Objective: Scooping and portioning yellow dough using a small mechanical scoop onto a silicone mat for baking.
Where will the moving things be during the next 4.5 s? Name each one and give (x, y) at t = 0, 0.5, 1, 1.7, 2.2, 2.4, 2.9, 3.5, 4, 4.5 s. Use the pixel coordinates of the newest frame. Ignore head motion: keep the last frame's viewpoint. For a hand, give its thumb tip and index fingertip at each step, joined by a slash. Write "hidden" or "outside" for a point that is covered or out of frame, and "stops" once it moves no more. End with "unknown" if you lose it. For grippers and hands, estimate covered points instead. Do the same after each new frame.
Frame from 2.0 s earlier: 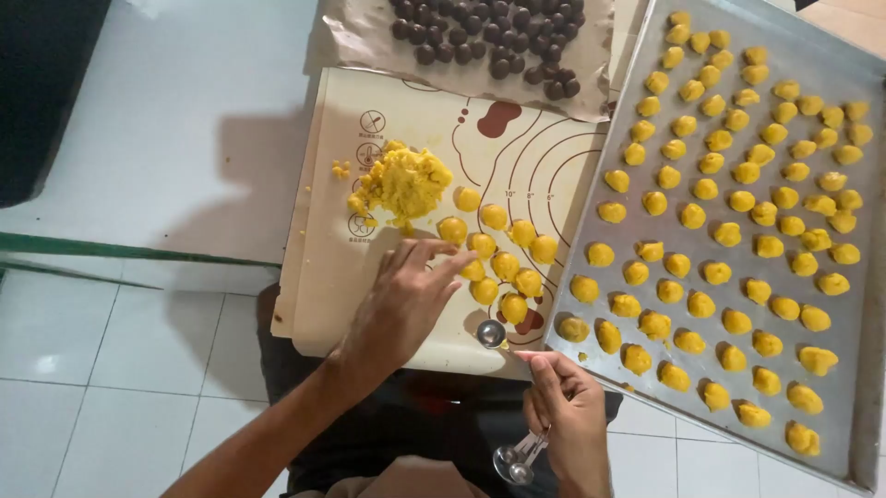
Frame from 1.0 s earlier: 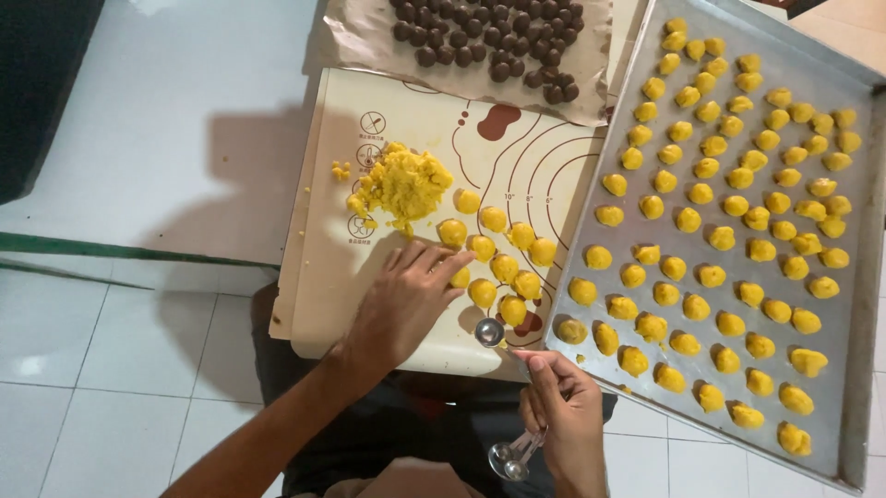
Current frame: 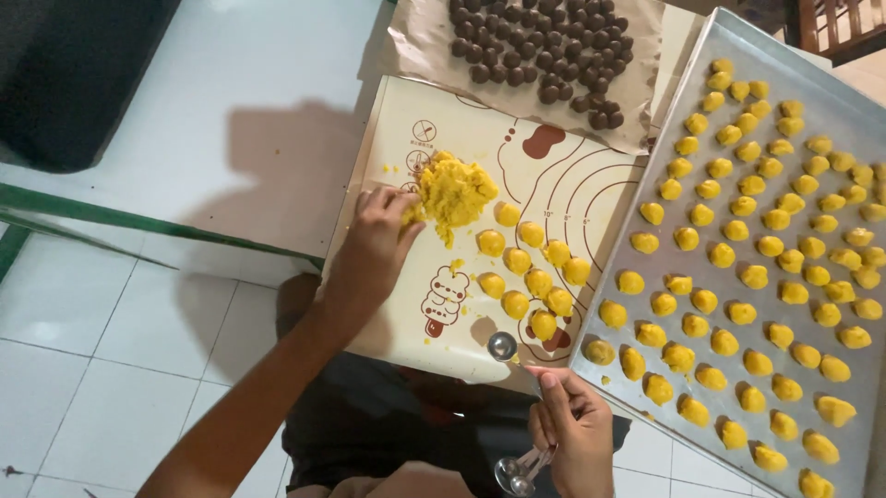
metal measuring spoon set: (527, 369) (518, 355) (504, 343) (521, 351) (520, 354) (515, 355) (513, 354) (514, 352) (508, 342) (500, 342)
yellow dough ball: (413, 214) (448, 260) (487, 316) (496, 322) (495, 324) (491, 327) (489, 327) (489, 323) (486, 315) (483, 311)
left hand: (424, 225)/(418, 195) (457, 277)/(463, 253) (475, 330)/(497, 305) (445, 256)/(456, 224) (410, 195)/(415, 182) (410, 195)/(432, 152) (423, 205)/(426, 166) (425, 224)/(425, 195) (478, 314)/(492, 284) (478, 321)/(495, 288)
right hand: (547, 372)/(522, 371) (534, 359)/(510, 357) (518, 341)/(494, 338) (535, 350)/(510, 349) (534, 354)/(509, 348) (529, 355)/(505, 348) (528, 355)/(504, 348) (527, 352)/(504, 347) (522, 341)/(500, 340) (516, 340)/(492, 337)

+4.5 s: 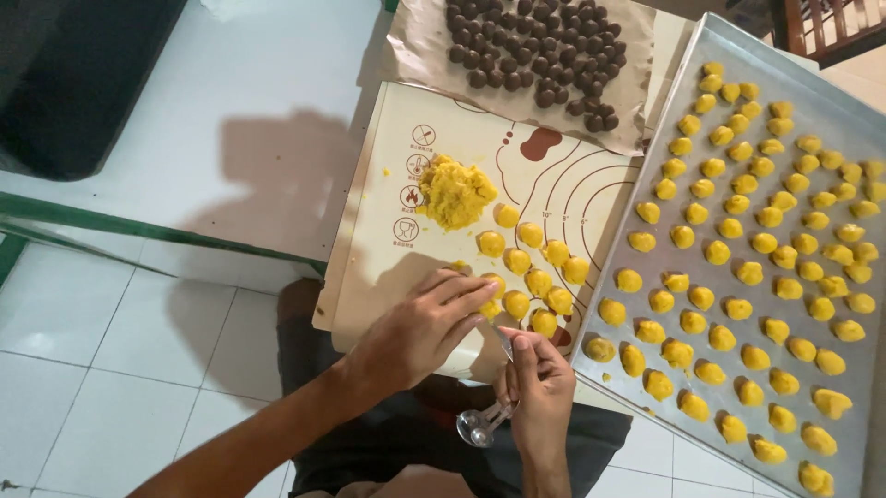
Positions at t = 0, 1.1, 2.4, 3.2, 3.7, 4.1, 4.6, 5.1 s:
left hand: (482, 318)/(499, 284) (482, 325)/(481, 267) (474, 320)/(483, 270) (418, 210)/(416, 211) (492, 344)/(502, 329) (489, 318)/(493, 311) (489, 333)/(503, 279) (479, 330)/(496, 271)

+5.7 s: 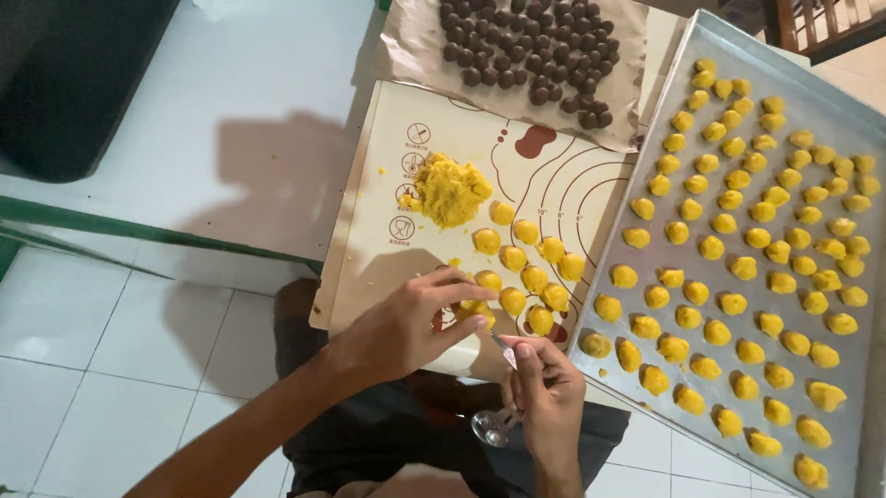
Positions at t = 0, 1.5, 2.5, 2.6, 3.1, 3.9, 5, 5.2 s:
yellow dough ball: (478, 314) (488, 315) (493, 319) (488, 322) (486, 320) (483, 325) (473, 280) (469, 265)
left hand: (485, 323)/(499, 298) (470, 321)/(472, 304) (477, 348)/(497, 287) (480, 350)/(495, 282) (475, 339)/(495, 296) (491, 339)/(510, 301) (477, 295)/(487, 276) (469, 278)/(481, 256)
right hand: (523, 345)/(497, 343) (534, 346)/(507, 341) (533, 348)/(508, 346) (528, 349)/(503, 346) (527, 347)/(503, 342) (526, 354)/(503, 349) (534, 356)/(509, 356) (534, 359)/(510, 359)

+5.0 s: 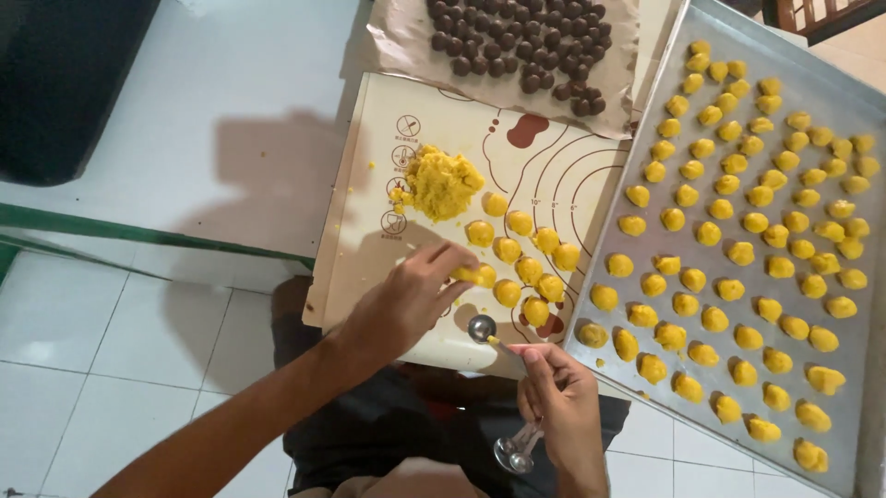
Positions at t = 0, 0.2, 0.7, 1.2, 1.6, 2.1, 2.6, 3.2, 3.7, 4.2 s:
metal measuring spoon set: (509, 350) (511, 353) (511, 355) (512, 356) (521, 353) (520, 347) (520, 356) (515, 360) stops
yellow dough ball: (467, 274) (463, 259) stops
left hand: (471, 288)/(480, 269) (464, 271)/(475, 249) (472, 282)/(459, 238) (457, 279)/(449, 227) (442, 273)/(434, 262) (422, 231)/(426, 202) (423, 226)/(412, 174) (464, 194)/(471, 146) (473, 197)/(466, 173) (479, 173)/(478, 153)
right hand: (530, 348)/(505, 349) (530, 352)/(506, 352) (528, 355)/(506, 355) (531, 357)/(508, 357) (539, 355)/(516, 354) (538, 351)/(516, 349) (538, 358)/(516, 357) (534, 361)/(511, 363) (536, 369)/(513, 371) (539, 364)/(516, 364)

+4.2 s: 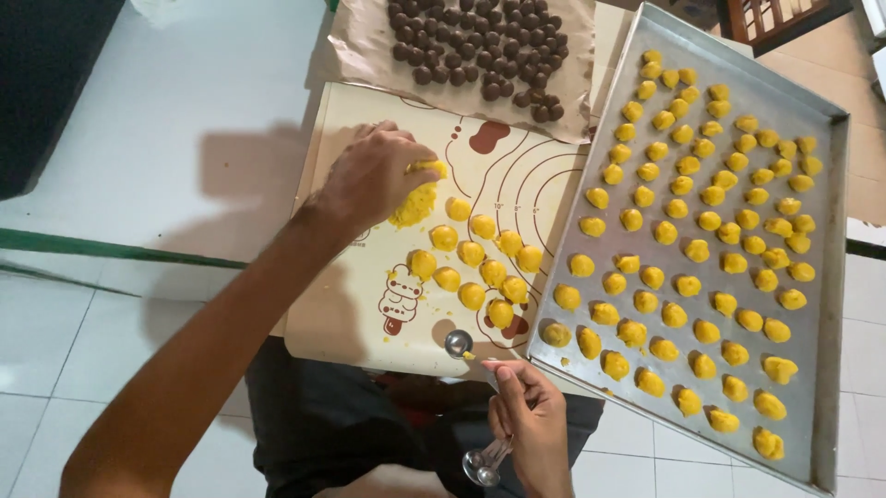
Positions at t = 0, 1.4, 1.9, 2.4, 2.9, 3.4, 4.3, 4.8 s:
metal measuring spoon set: (485, 365) (470, 338) (468, 340) (476, 322) (468, 310) (453, 312) (464, 324) (488, 338)
yellow dough ball: (431, 169) (436, 303) (443, 313) (447, 292) (440, 284) (421, 294) (434, 290) (462, 304)
left hand: (439, 178)/(438, 159) (447, 321)/(438, 275) (440, 325)/(450, 285) (443, 309)/(445, 270) (445, 300)/(457, 243) (420, 310)/(439, 270) (449, 305)/(442, 263) (468, 310)/(468, 278)
right hand: (502, 365)/(480, 366) (484, 334)/(464, 333) (482, 333)/(460, 333) (489, 320)/(470, 320) (478, 311)/(461, 309) (463, 313)/(450, 314) (479, 325)/(457, 327) (500, 340)/(477, 336)

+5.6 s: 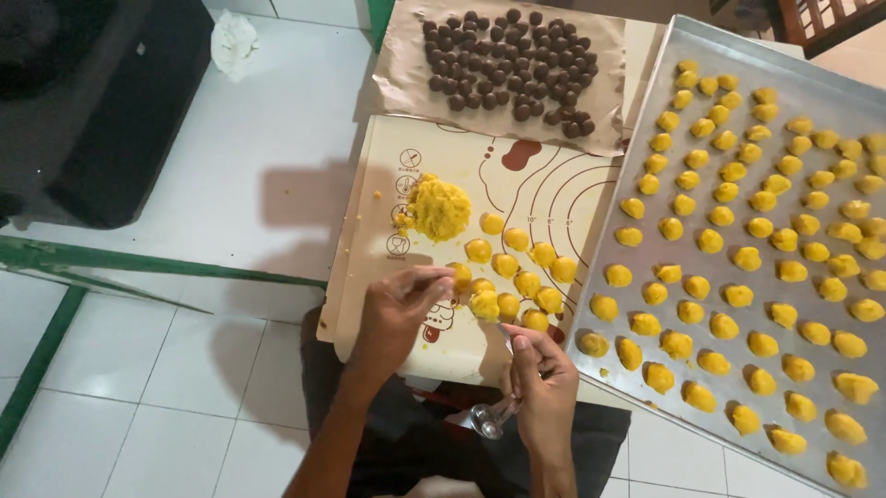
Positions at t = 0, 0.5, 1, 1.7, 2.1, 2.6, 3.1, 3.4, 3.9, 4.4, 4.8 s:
metal measuring spoon set: (508, 335) (515, 333) (512, 343) (506, 343) (503, 349) (501, 356) (511, 346) (513, 347) (511, 351) (511, 354) (516, 366)
yellow dough ball: (485, 306) (493, 302) (493, 317) (484, 308) (479, 312) (475, 324) (488, 314) (493, 316) (489, 318) (489, 328) (488, 334)
left hand: (450, 289)/(455, 275) (412, 242)/(413, 205) (494, 337)/(510, 295) (494, 326)/(479, 262) (495, 324)/(502, 289) (484, 302)/(488, 309) (417, 225)/(414, 209) (492, 337)/(496, 281) (489, 346)/(486, 277) (494, 352)/(497, 289) (487, 348)/(503, 313)
right hand: (520, 337)/(499, 333) (527, 335)/(507, 329) (526, 345)/(506, 341) (519, 344)/(500, 340) (516, 352)/(495, 346) (514, 355)/(494, 349) (524, 348)/(505, 339) (527, 346)/(507, 339) (525, 349)/(503, 344) (524, 353)/(504, 350) (530, 360)/(508, 357)

